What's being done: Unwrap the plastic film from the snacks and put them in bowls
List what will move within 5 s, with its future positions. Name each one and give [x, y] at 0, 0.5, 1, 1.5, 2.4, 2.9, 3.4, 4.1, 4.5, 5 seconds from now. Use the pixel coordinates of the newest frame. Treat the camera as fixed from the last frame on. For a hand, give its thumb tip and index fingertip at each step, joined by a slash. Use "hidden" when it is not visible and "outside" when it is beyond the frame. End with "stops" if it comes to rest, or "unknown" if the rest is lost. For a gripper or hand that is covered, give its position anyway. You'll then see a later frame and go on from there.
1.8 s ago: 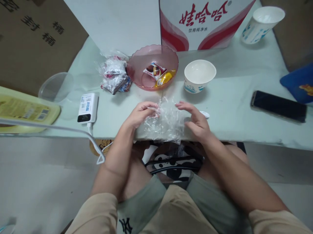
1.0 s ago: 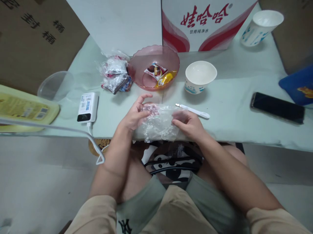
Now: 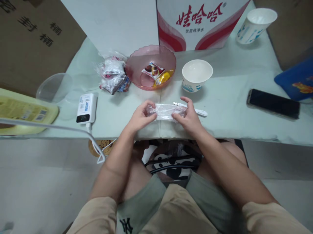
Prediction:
clear plastic film: [165, 112] [164, 113] [169, 118] [204, 40] hidden hidden hidden [195, 81] stops
brown chocolate snack packet: [114, 84] [114, 84] [114, 84] [114, 84] [114, 84] [112, 85] [103, 74] [164, 102] [152, 105] [161, 104]
clear plastic film: [114, 83] [114, 83] [114, 83] [114, 83] [114, 83] [111, 84] [101, 71] [164, 101] [153, 104] [162, 104]
white utility knife: [195, 110] [195, 110] [195, 110] [195, 110] [195, 110] hidden hidden [187, 108] [186, 104] [172, 106]
left hand: [159, 114]/[154, 109] [166, 116]/[159, 109] [165, 116]/[160, 123] [158, 106]/[154, 118] [158, 106]/[151, 117] [163, 109]/[163, 105] [160, 101]/[164, 101] [167, 110]/[163, 98] [153, 103]/[147, 96] [167, 106]/[157, 93]
right hand: [173, 112]/[179, 100] [170, 123]/[174, 122] [171, 120]/[175, 118] [208, 52]/[208, 50] unknown

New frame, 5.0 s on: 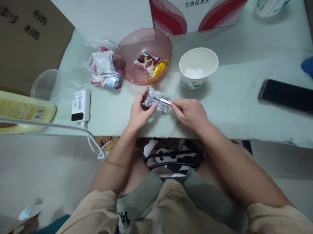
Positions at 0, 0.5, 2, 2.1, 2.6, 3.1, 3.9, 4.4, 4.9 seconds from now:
brown chocolate snack packet: [156, 101] [151, 99] [162, 108] [162, 107] [161, 111] [164, 121] [166, 109] [177, 112] [188, 98]
clear plastic film: [157, 101] [152, 98] [161, 105] [161, 105] [159, 108] [163, 120] [161, 114] [173, 113] [175, 115]
white utility knife: [167, 103] [190, 100] [193, 109] stops
left hand: [160, 104]/[150, 89] [155, 105]/[147, 95] [159, 106]/[154, 108] [156, 103]/[152, 108] [156, 102]/[153, 109] [159, 120]/[157, 119] [150, 107]/[146, 112] [154, 110]/[151, 114] [167, 110]/[165, 109]
right hand: [172, 106]/[168, 109] [191, 103]/[188, 100] [171, 108]/[167, 108] [171, 109]/[167, 106] [164, 124]/[158, 127] [154, 158]/[151, 162] [162, 121]/[166, 108] [168, 115]/[180, 99] [177, 109]/[205, 82]

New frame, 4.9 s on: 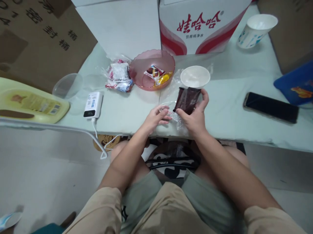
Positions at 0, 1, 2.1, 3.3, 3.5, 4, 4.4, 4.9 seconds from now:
brown chocolate snack packet: [187, 101] hidden [175, 52] [161, 65] stops
clear plastic film: [175, 116] [153, 123] [124, 102] [164, 115] [164, 113] [152, 115] [153, 120] [160, 125]
left hand: [170, 109]/[167, 110] [136, 106]/[140, 112] [107, 93]/[107, 98] [152, 107]/[150, 108] [151, 106]/[144, 103] [138, 101]/[132, 98] [129, 101]/[126, 99] [150, 128]/[152, 114]

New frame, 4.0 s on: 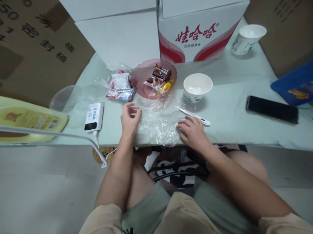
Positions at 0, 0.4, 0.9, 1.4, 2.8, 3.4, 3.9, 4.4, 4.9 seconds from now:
clear plastic film: [158, 124] [159, 128] [167, 134] [170, 129] [172, 144] [183, 152] [188, 200] [184, 184] [183, 181]
left hand: [144, 111]/[137, 108] [133, 111]/[131, 110] [157, 137]/[157, 123] [150, 119]/[149, 118] [165, 121]/[165, 109] [169, 148]/[177, 137] [166, 216]/[175, 176] [178, 177]/[178, 165] [173, 174]/[173, 176]
right hand: [182, 131]/[175, 128] [190, 135]/[175, 129] [186, 125]/[185, 126] [194, 113]/[195, 115] [173, 139]/[170, 135] [183, 153]/[186, 149] [203, 200]/[200, 186] [194, 177]/[194, 170] [197, 173]/[196, 156]

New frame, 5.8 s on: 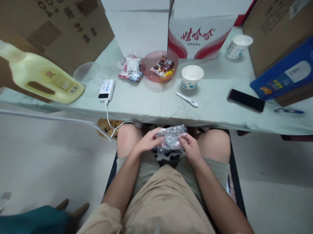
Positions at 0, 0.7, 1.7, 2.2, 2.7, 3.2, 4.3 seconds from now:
clear plastic film: [171, 139] [183, 112] [198, 74] hidden hidden hidden [189, 78]
black and white snack packet: [133, 65] [133, 65] [133, 65] [133, 65] [133, 65] [132, 67] [171, 96]
clear plastic film: [133, 64] [133, 64] [133, 64] [133, 64] [133, 64] [132, 66] [171, 96]
left hand: [166, 139]/[166, 134] [174, 113]/[177, 103] [169, 97]/[169, 99] [167, 100]/[166, 104] [163, 100]/[161, 105] unknown
right hand: [178, 138]/[178, 139] [187, 116]/[196, 112] [192, 79]/[200, 80] [183, 80]/[187, 82] [156, 67]/[155, 67] [128, 80]/[130, 76] [179, 100]/[177, 95]

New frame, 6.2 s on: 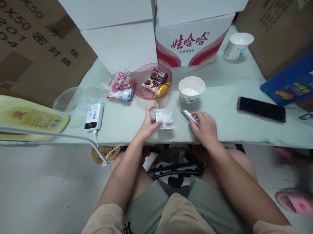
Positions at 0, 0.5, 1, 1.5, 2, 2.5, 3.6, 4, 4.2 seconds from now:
black and white snack packet: [163, 118] [166, 122] [167, 120] [169, 120] [169, 123] [166, 129] [178, 118] [181, 121] [201, 114]
clear plastic film: [163, 118] [168, 122] [169, 120] [168, 120] [162, 121] [162, 127] [176, 126] [168, 131] [159, 124]
left hand: [164, 122]/[156, 106] [162, 121]/[161, 109] [166, 122]/[165, 118] [144, 113]/[139, 112] [143, 110]/[139, 109] [152, 115]/[147, 118] [161, 116]/[161, 126] [147, 116]/[149, 127] [133, 114]/[132, 117]
right hand: [191, 120]/[191, 116] [185, 121]/[186, 120] [181, 124]/[180, 124] [199, 120]/[196, 110] [176, 136]/[174, 138] [172, 140]/[170, 136] [184, 121]/[177, 120] [183, 125]/[188, 121] [197, 122]/[206, 118]

